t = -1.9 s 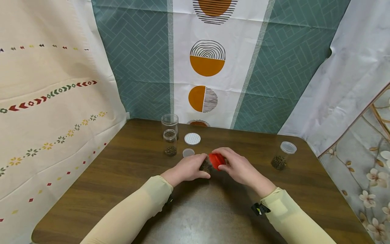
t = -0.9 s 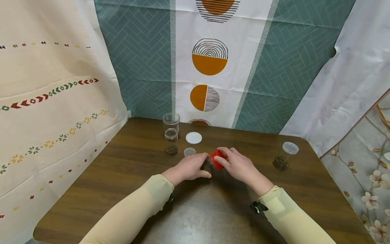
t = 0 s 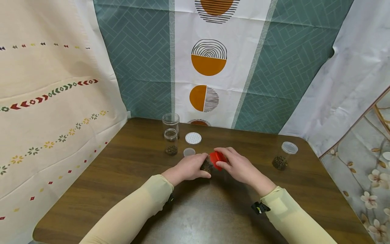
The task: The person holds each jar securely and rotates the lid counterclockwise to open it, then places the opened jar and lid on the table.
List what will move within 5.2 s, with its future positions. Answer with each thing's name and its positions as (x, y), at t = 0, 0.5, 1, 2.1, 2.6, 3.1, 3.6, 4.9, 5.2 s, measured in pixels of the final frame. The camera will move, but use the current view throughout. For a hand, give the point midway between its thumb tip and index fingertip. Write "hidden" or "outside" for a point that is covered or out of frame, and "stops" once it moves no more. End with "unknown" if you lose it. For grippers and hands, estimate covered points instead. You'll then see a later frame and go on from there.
red screw lid: (216, 159) (217, 160) (217, 160) (218, 159) (218, 160) (217, 159) (217, 159) (222, 155) (224, 152)
right hand: (214, 157) (214, 160) (215, 154) (215, 158) (215, 160) (214, 155) (214, 156) (219, 153) (221, 150)

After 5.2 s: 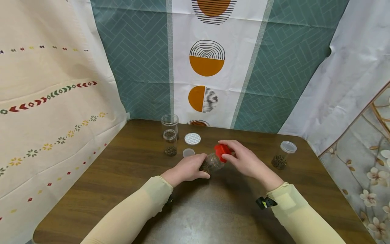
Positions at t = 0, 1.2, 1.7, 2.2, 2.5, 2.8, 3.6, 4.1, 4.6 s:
red screw lid: (222, 152) (228, 143) (228, 143) (230, 143) (230, 143) (231, 144) (229, 145) (227, 145) (225, 146)
short clear jar with dark contents: (211, 163) (212, 164) (213, 162) (214, 158) (213, 155) (214, 151) (214, 145) (215, 141) (215, 138)
left hand: (207, 169) (207, 169) (207, 167) (208, 162) (208, 160) (209, 155) (211, 147) (212, 143) (211, 140)
right hand: (219, 150) (223, 141) (224, 141) (226, 142) (226, 142) (227, 143) (225, 143) (223, 143) (222, 145)

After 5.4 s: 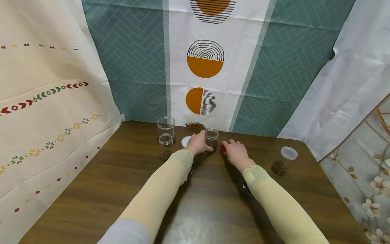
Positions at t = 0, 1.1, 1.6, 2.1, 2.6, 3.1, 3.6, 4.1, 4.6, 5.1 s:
left hand: (207, 142) (206, 139) (206, 149) (206, 159) unknown
right hand: (221, 148) (222, 151) (221, 157) (224, 165) (233, 168) (243, 167) (261, 162) (275, 156) (279, 160) (281, 160)

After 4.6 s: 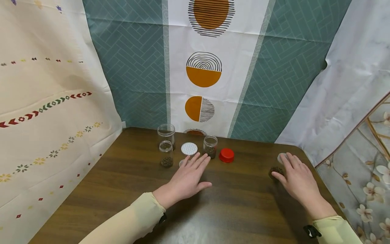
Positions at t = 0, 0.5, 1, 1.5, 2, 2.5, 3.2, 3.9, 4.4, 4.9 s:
clear jar with green-brown contents: (277, 170) (278, 171) (277, 170) (268, 174) (256, 179) (244, 183) (230, 184) (221, 185) (216, 184) (211, 184)
translucent white screw lid: (282, 158) (282, 158) (280, 158) (272, 162) (259, 165) (246, 168) (232, 171) (221, 171) (216, 172) (213, 172)
left hand: (209, 171) (218, 170) (223, 170) (223, 172) (221, 170) (219, 169) (215, 171) (214, 174) (212, 177) (213, 181)
right hand: (275, 165) (277, 166) (276, 166) (269, 169) (256, 174) (244, 177) (230, 179) (221, 181) (217, 179) (213, 179)

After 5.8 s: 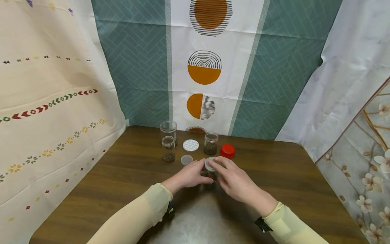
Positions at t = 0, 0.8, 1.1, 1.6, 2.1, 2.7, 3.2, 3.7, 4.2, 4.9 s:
clear jar with green-brown contents: (209, 174) (203, 168) stops
left hand: (211, 173) (205, 172) stops
right hand: (212, 171) (214, 172) (215, 172) (212, 166) (209, 162) (208, 162) (208, 163) (207, 164) (207, 165) (209, 162)

